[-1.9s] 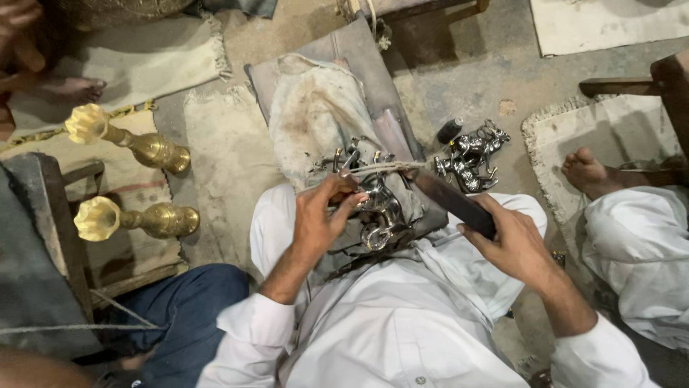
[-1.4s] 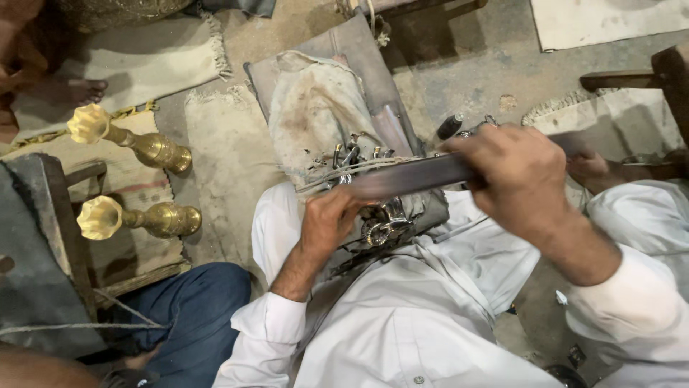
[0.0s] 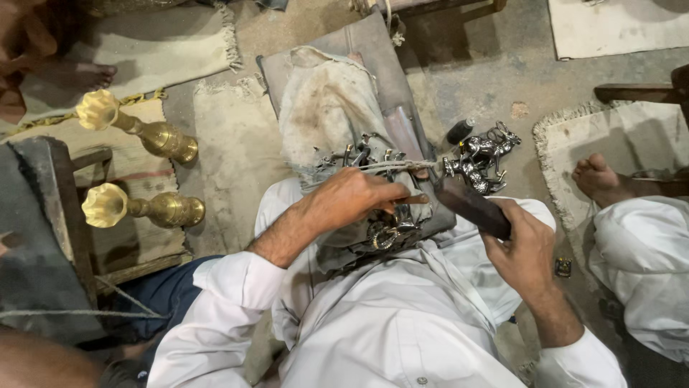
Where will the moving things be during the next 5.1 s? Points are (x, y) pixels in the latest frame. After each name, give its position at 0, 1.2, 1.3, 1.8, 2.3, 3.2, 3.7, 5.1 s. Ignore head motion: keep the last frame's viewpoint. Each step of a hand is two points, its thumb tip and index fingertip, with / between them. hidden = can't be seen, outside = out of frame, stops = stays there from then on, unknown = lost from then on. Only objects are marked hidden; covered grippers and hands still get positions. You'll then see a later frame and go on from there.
dark wooden mallet bar: (495, 220) (508, 227) (526, 233) (479, 190) (491, 178) (499, 225) (520, 211) (518, 176)
small rusty chisel: (407, 200) (413, 206) (413, 203) (355, 192) (379, 199) (404, 193) (411, 193) (406, 185)
left hand: (390, 209)/(400, 196) (388, 206)/(402, 200) (385, 205)/(400, 198) (370, 198)/(360, 191) (367, 205)/(378, 194) (390, 204)/(402, 190) (388, 202)/(403, 188) (393, 201)/(399, 180)
right hand: (486, 226)/(491, 202) (496, 226)/(504, 209) (498, 222)/(512, 204) (485, 199)/(478, 172) (501, 183)/(484, 154) (497, 236)/(494, 205) (503, 215)/(509, 189) (516, 191)/(503, 157)

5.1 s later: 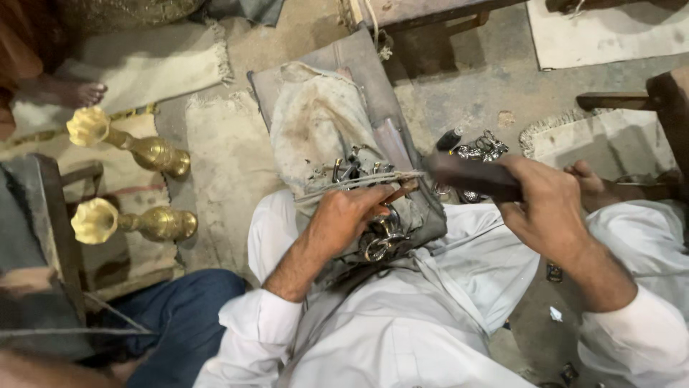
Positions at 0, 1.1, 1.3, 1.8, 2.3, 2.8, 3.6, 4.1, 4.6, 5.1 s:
dark wooden mallet bar: (506, 183) (491, 203) (491, 198) (496, 185) (481, 151) (475, 154) (485, 148) (469, 184) (487, 183) (467, 149)
small rusty chisel: (397, 194) (404, 188) (408, 189) (398, 185) (378, 189) (363, 201) (355, 199) (362, 180) (395, 182) (374, 180)
left hand: (385, 210)/(391, 189) (392, 208)/(398, 184) (392, 208)/(401, 186) (389, 206)/(387, 188) (376, 207)/(372, 190) (375, 209)/(365, 200) (368, 212)/(357, 200) (373, 202)/(366, 181) (387, 206)/(392, 180) (378, 202)/(369, 181)
right hand: (505, 198)/(491, 165) (466, 214)/(480, 197) (485, 214)/(489, 183) (481, 195)/(488, 165) (477, 171)/(475, 136) (461, 164)/(440, 143) (471, 160)/(467, 129) (460, 205)/(454, 173) (483, 197)/(480, 160) (467, 166)/(452, 132)

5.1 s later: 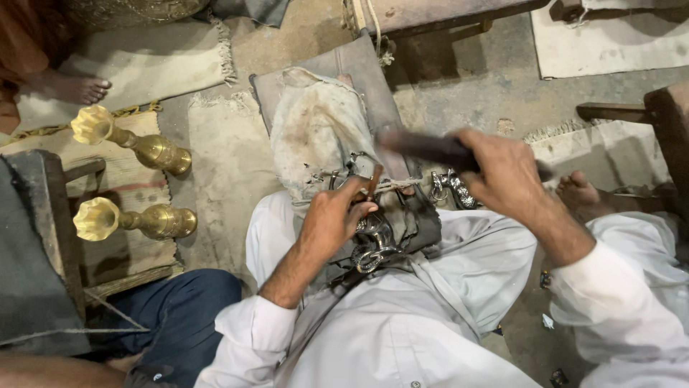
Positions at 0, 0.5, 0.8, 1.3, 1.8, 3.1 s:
dark wooden mallet bar: (465, 155) (450, 144) (426, 130) (452, 137) (461, 179) (419, 125)
small rusty chisel: (372, 183) (341, 193) (340, 200) (356, 185) (380, 179) (346, 195)
left hand: (376, 205)/(367, 184) (362, 206)/(345, 197) (361, 207)/(345, 200) (369, 205)/(354, 191) (376, 206)/(377, 181) (363, 208)/(344, 204)
right hand: (465, 172)/(451, 138) (444, 157)/(424, 132) (424, 141)/(408, 115) (456, 155)/(439, 121) (448, 196)/(451, 168) (428, 145)/(404, 123)

